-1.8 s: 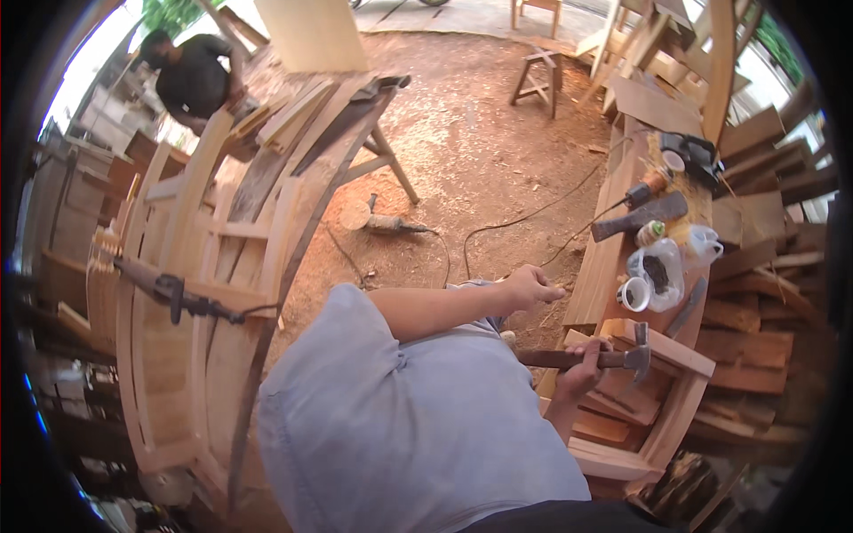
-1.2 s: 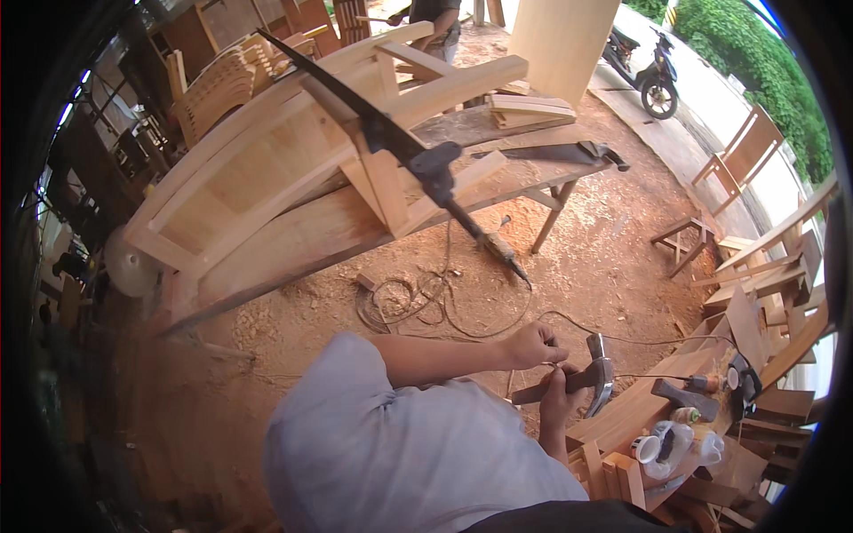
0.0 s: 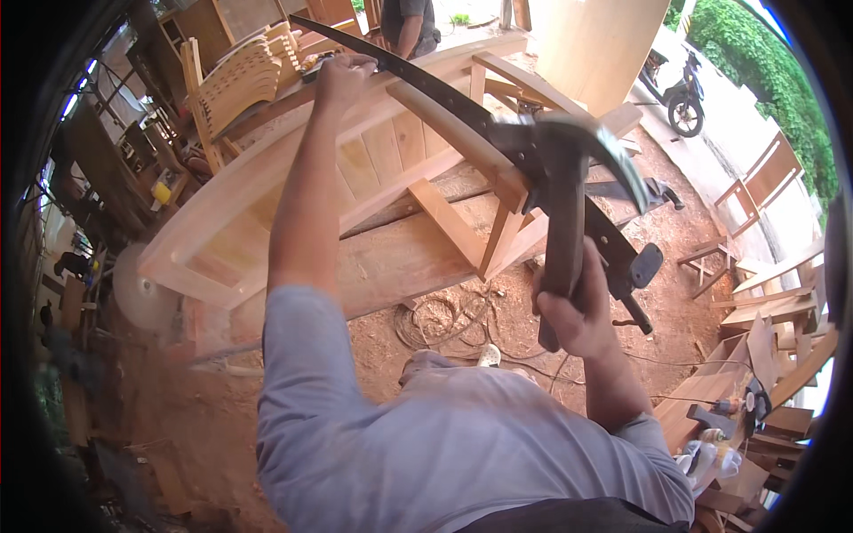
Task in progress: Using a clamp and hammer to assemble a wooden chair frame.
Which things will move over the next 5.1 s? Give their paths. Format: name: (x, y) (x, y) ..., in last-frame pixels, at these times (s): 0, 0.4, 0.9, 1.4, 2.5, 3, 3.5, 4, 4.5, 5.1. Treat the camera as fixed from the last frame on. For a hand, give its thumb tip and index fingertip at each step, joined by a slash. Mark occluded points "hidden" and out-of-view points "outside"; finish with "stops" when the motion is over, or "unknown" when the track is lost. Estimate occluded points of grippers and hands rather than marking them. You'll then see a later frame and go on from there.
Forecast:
claw hammer with dark wooden handle: (566, 207) (499, 158) (449, 98) (432, 69) (422, 70) (428, 47) (439, 63) (445, 80) (405, 76) (449, 91)
left hand: (369, 64)/(369, 61) (382, 71)/(385, 67) (388, 70)/(390, 67) (385, 70)/(391, 70) (390, 73)/(392, 72) (332, 61)/(340, 61) (336, 64)/(335, 64) (342, 63)/(343, 63) (346, 64)/(338, 67) (332, 56)/(328, 60)
right hand: (548, 292)/(550, 260) (488, 241)/(492, 206) (458, 138)/(471, 128) (432, 94)/(451, 96) (427, 83)/(446, 94) (428, 67)/(443, 73) (403, 15)/(412, 29) (412, 27)/(422, 46) (408, 60)/(426, 57) (409, 47)/(424, 62)

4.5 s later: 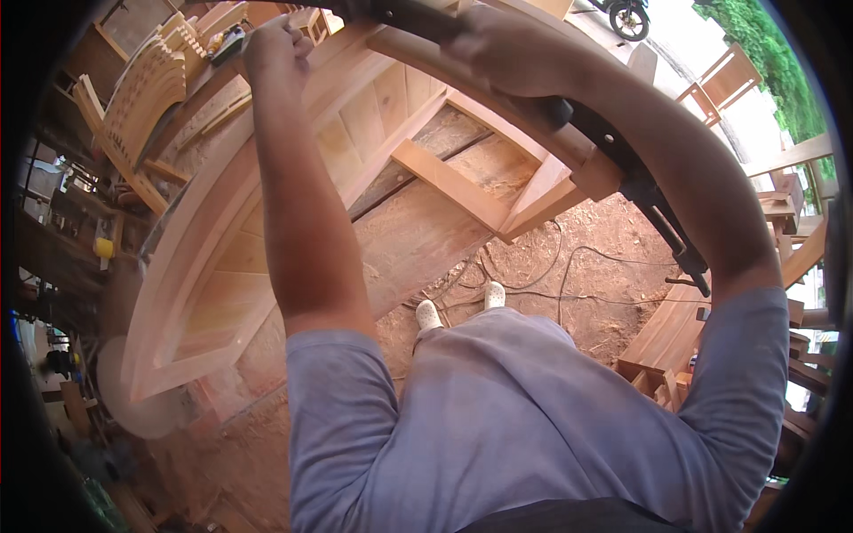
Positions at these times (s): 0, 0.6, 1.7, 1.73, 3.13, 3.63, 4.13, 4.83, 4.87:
claw hammer with dark wooden handle: (433, 24) (512, 48) outside outside outside outside outside (571, 0) (574, 4)
left hand: (289, 21)/(279, 28) (267, 16)/(263, 23) outside outside (368, 16)/(346, 19) (367, 19)/(344, 19) (269, 25)/(272, 29) (269, 52)/(260, 49) (271, 52)/(261, 50)
right hand: outside outside/(459, 1) outside outside outside/(527, 1) (495, 0)/outside outside outside outside

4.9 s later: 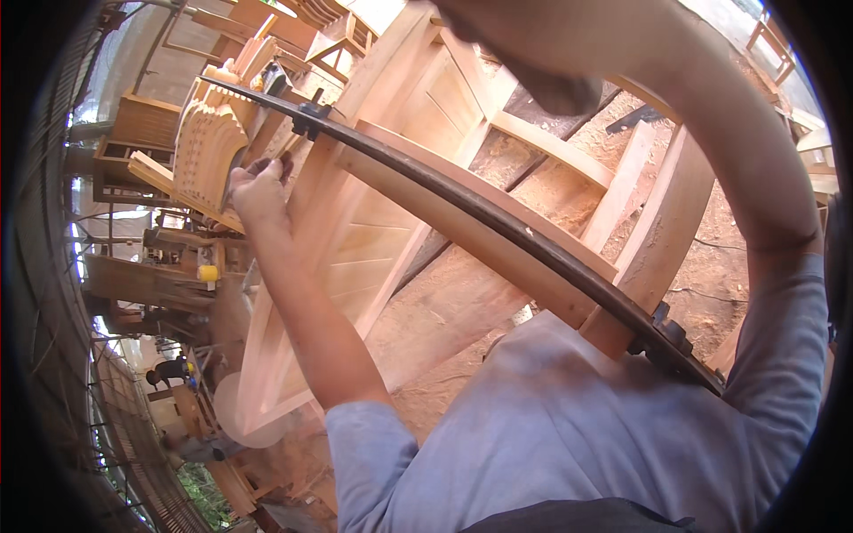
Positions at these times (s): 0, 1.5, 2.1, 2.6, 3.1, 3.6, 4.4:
claw hammer with dark wooden handle: (540, 77) (348, 10) (406, 54) (418, 83) (484, 96) (485, 91) outside
left hand: (275, 161)/(264, 162) (293, 157)/(288, 164) stops
right hand: (470, 44)/(355, 13) (477, 31)/(394, 25) (528, 71)/(366, 18) (501, 89)/(427, 45) (468, 73)/(477, 98) (483, 78)/(499, 110) (484, 33)/(411, 18)

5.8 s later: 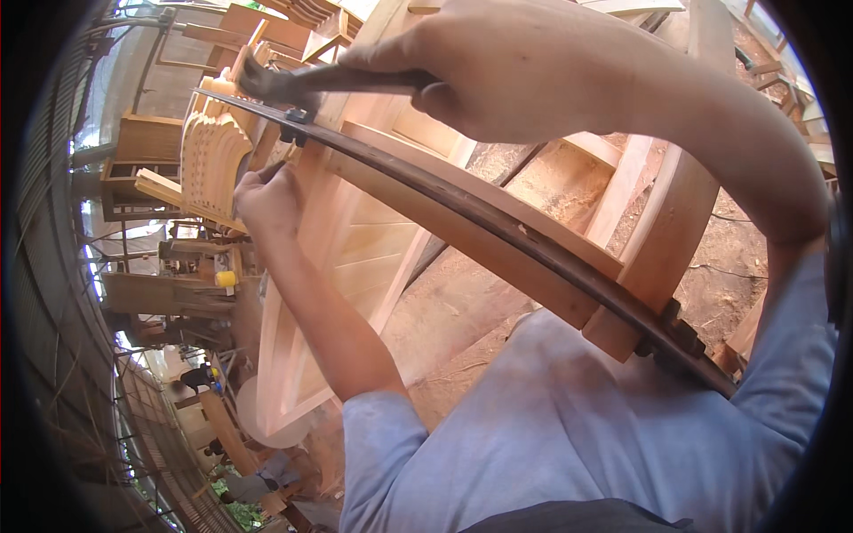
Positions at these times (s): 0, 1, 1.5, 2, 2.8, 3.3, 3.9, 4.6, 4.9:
claw hammer with dark wooden handle: (380, 81) (262, 292) (343, 434) (632, 464) (753, 470) (724, 434) (719, 428) (713, 436) (724, 422)
left hand: (287, 166)/(283, 168) (268, 378)/(273, 379) (321, 387)/(340, 401) (579, 502)/(579, 509) (615, 246)/(630, 241) (624, 242)/(636, 232) (621, 240)/(634, 231) (626, 250)/(631, 234) (629, 244)/(641, 228)
right hand: (480, 76)/(355, 43) (286, 310)/(276, 268) (381, 420)/(370, 393) (614, 488)/(626, 467) (694, 504)/(739, 451) (683, 479)/(750, 437) (690, 468)/(755, 425) (683, 466)/(739, 430) (693, 461)/(750, 422)

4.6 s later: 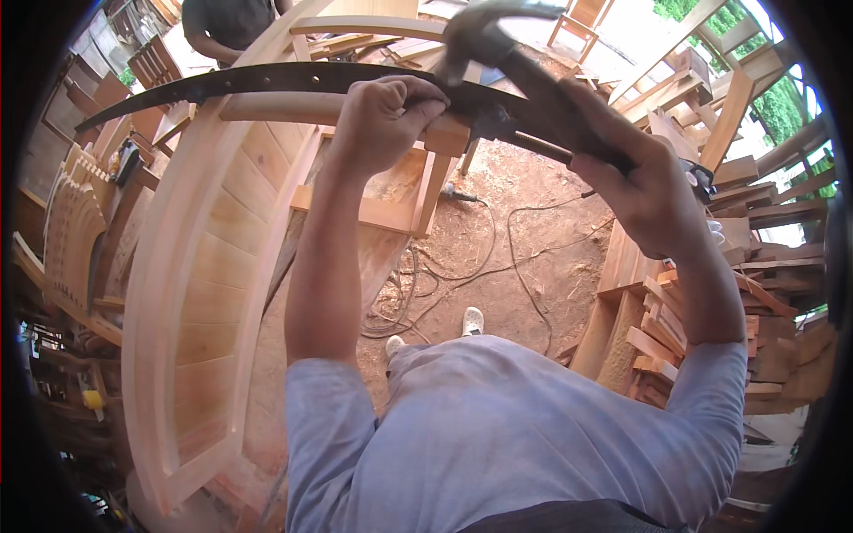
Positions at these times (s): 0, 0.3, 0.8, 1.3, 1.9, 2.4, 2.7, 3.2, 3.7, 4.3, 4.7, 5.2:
claw hammer with dark wooden handle: (560, 107) (557, 98) (537, 118) (523, 109) (529, 112) (678, 61) (607, 59) (696, 65) (641, 83) (564, 90) (545, 100) (619, 91)
left hand: (439, 105)/(439, 98) (440, 105)/(444, 97) (442, 107)/(442, 104) (343, 6)/(341, 5) (359, 36)/(349, 22) (383, 43)/(366, 31) (379, 41)/(362, 30) (366, 49)/(356, 41) (368, 55)/(356, 44) (366, 57)/(359, 38) (372, 65)/(356, 44) (373, 64)/(353, 46)
right hand: (580, 162)/(566, 86) (584, 158)/(569, 83) (574, 161)/(554, 84) (565, 164)/(539, 90) (568, 163)/(542, 92) (643, 102)/(643, 30) (612, 125)/(596, 57) (634, 104)/(629, 44) (599, 118)/(580, 49) (592, 130)/(571, 81) (581, 148)/(564, 88) (613, 133)/(597, 86)

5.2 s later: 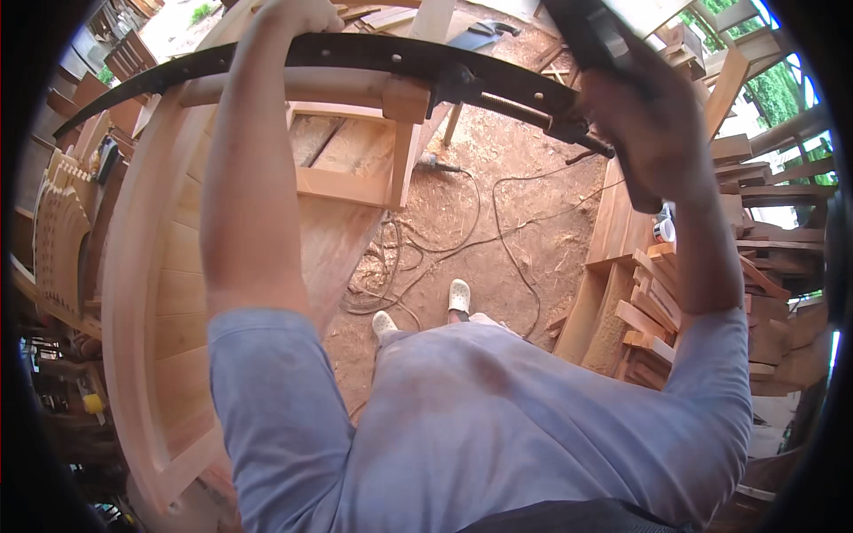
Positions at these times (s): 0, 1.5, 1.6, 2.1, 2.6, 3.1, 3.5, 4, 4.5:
claw hammer with dark wooden handle: (597, 43) (501, 83) (538, 32) (577, 23) (657, 68) (591, 5) outside (465, 3) outside
left hand: (334, 34)/(314, 18) (335, 32)/(320, 14) (332, 31)/(316, 12) (328, 30)/(318, 16) outside (354, 20)/(337, 18) (369, 53)/(350, 56) (358, 77)/(338, 90) (361, 73)/(337, 80)
right hand: (591, 89)/(571, 38) (539, 114)/(498, 48) (555, 85)/(530, 23) (574, 58)/outside (671, 57)/(649, 30) (599, 28)/(582, 20) (533, 20)/(505, 7) (499, 21)/outside (509, 17)/outside

